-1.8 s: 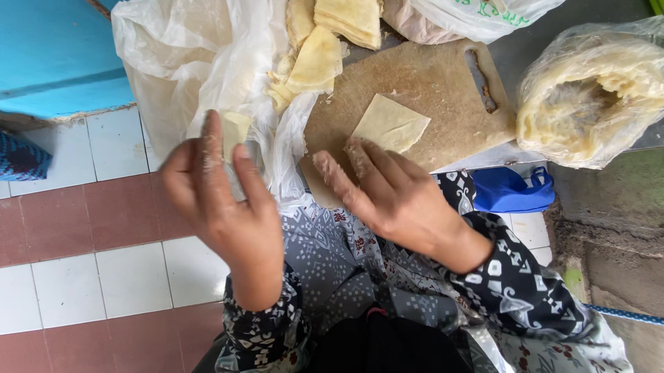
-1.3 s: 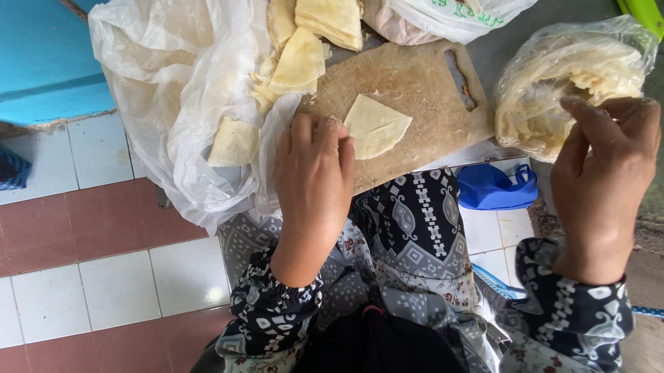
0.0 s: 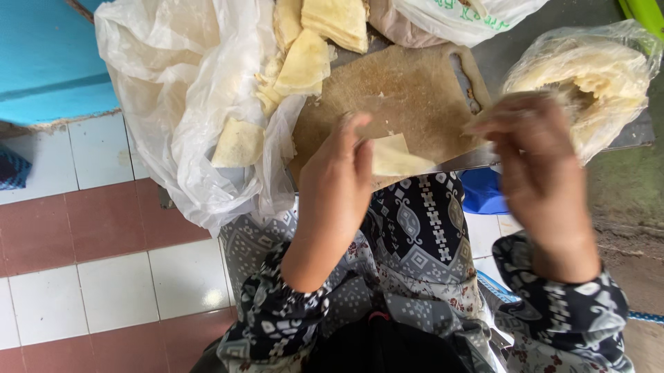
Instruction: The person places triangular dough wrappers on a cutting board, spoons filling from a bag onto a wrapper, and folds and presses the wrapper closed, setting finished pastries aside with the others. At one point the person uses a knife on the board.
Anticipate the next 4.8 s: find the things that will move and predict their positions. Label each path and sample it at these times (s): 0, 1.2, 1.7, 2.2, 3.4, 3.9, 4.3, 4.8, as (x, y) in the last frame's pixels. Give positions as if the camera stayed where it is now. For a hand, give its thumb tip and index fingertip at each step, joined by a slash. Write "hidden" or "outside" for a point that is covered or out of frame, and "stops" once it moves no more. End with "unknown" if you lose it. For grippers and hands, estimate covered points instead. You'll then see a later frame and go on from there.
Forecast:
triangular dough wrapper: (394, 157) (378, 137) (389, 132) stops
small white plastic spoon: (480, 8) (480, 8) (480, 8) hidden hidden hidden hidden (431, 122)
left hand: (370, 142)/(363, 118) (356, 136)/(343, 111) (354, 138)/(343, 120) (361, 143)/(348, 139) (363, 140)/(352, 144) (364, 137)/(359, 135) (362, 137)/(357, 134) (357, 144)/(351, 141)
right hand: (510, 139)/(481, 136) (407, 139)/(381, 106) (444, 132)/(411, 110) (433, 130)/(382, 97) outside unknown

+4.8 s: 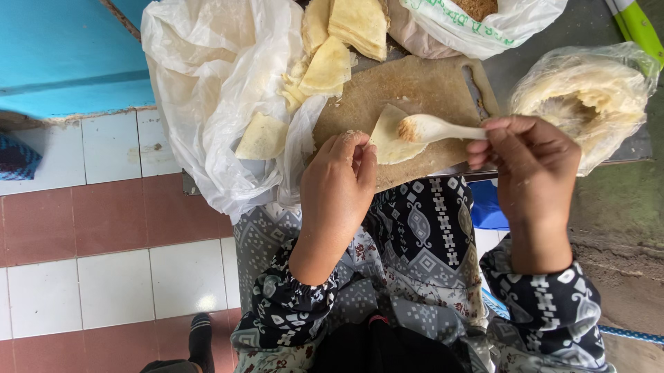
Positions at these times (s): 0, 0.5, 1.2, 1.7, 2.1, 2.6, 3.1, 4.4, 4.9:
small white plastic spoon: (441, 130) (436, 140) (432, 139) hidden hidden hidden hidden outside outside
left hand: (370, 146)/(364, 144) (375, 145)/(372, 139) (381, 144)/(376, 139) (387, 145)/(387, 138) (388, 150)/(386, 142) (388, 150)/(386, 141) (391, 151)/(387, 142) (389, 162)/(388, 143) (379, 137)/(371, 133)
right hand: (498, 128)/(490, 124) (488, 146)/(482, 148) (492, 143)/(486, 146) outside/(546, 9) unknown

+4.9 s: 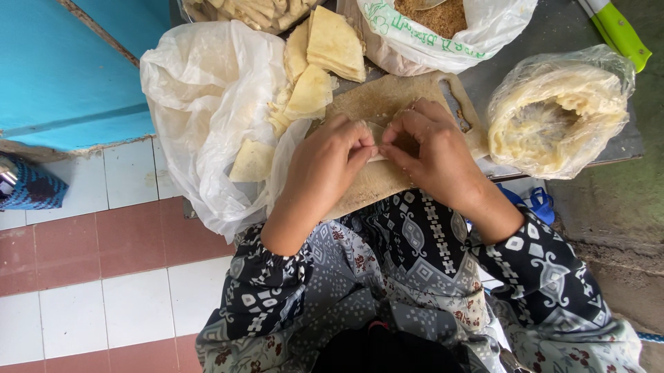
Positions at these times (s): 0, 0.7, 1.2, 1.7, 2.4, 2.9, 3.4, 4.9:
triangular dough wrapper: (377, 151) (373, 148) (372, 152) (373, 153) (365, 125) hidden hidden hidden
left hand: (368, 151)/(360, 147) (369, 147)/(362, 142) (367, 169)/(359, 159) (366, 179)/(356, 148) (342, 117)/(326, 71) (196, 104)/(183, 67) (252, 99)/(229, 77) (320, 65)/(316, 38)
right hand: (388, 151)/(391, 143) (383, 150)/(382, 142) (387, 173)/(380, 156) (388, 176)/(378, 140) (374, 138)/(372, 72) (369, 37)/(355, 1) unknown

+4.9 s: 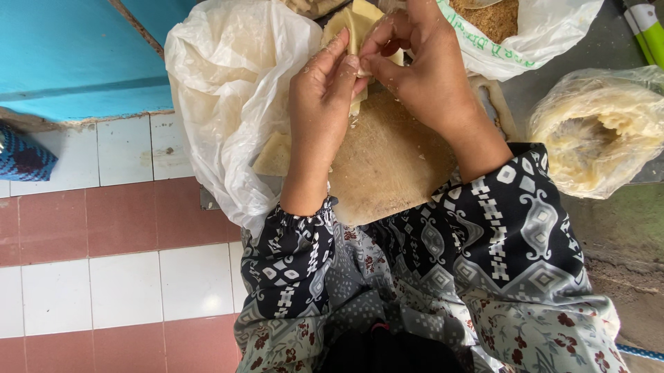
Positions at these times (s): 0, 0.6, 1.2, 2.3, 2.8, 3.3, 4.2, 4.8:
triangular dough wrapper: (365, 47) (410, 30) (416, 146) (397, 141) (402, 160) (416, 161) (423, 151) (409, 169)
thin stack of dough wrappers: (342, 36) (342, 61) (332, 67) stops
left hand: (350, 58)/(348, 28) (316, 69)/(313, 38) (378, 134)/(398, 127) (371, 159)/(377, 123) (398, 164)/(396, 155) (400, 167)/(405, 150) (415, 177)/(419, 144) (398, 176)/(399, 162)
right hand: (364, 64)/outside outside (442, 152)/(464, 84) (399, 160)/(407, 124) (421, 151)/(443, 114) (442, 156)/(470, 118) (438, 164)/(475, 137) (457, 159)/(502, 147)

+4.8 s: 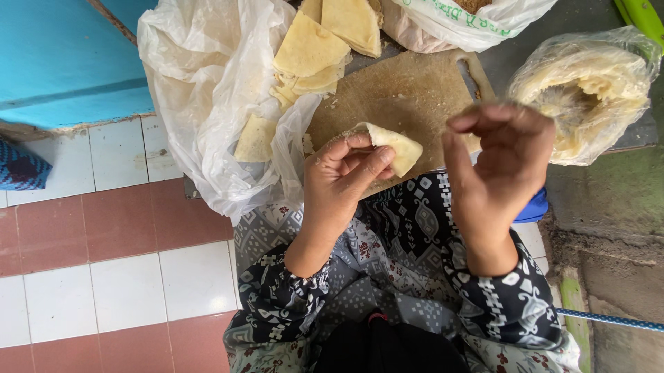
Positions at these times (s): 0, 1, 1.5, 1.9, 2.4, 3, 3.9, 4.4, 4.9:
triangular dough wrapper: (394, 148) (400, 143) (402, 135) (408, 137) (409, 135) (453, 141) (383, 136) stops
triangular dough wrapper: hidden hidden hidden hidden (401, 152) (260, 131) (255, 136) stops
left hand: (383, 156)/(384, 142) (396, 158)/(391, 144) (402, 158)/(396, 138) (401, 158)/(396, 145) (379, 153)/(377, 148) (248, 122)/(243, 108) (366, 161)/(372, 140) (353, 135)/(339, 127) (353, 138)/(342, 135)
right hand: (440, 134)/(482, 118) (423, 158)/(450, 129) (420, 157)/(450, 123) (420, 152)/(450, 124) (441, 143)/(461, 125) (488, 123)/(496, 104) (504, 130)/(496, 114) (538, 109)/(522, 97) (573, 119)/(553, 96)

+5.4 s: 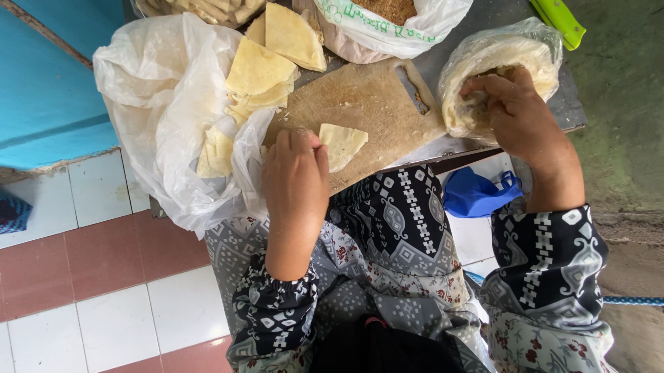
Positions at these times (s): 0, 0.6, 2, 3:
triangular dough wrapper: (341, 145) (356, 123) (345, 142) (345, 142)
left hand: (322, 148)/(312, 145) (352, 126)/(343, 103) (334, 136)/(313, 103) (320, 154)/(309, 141)
right hand: (496, 97)/(469, 87) (527, 124)/(502, 111) (520, 115)/(506, 113) (386, 139)/(347, 114)

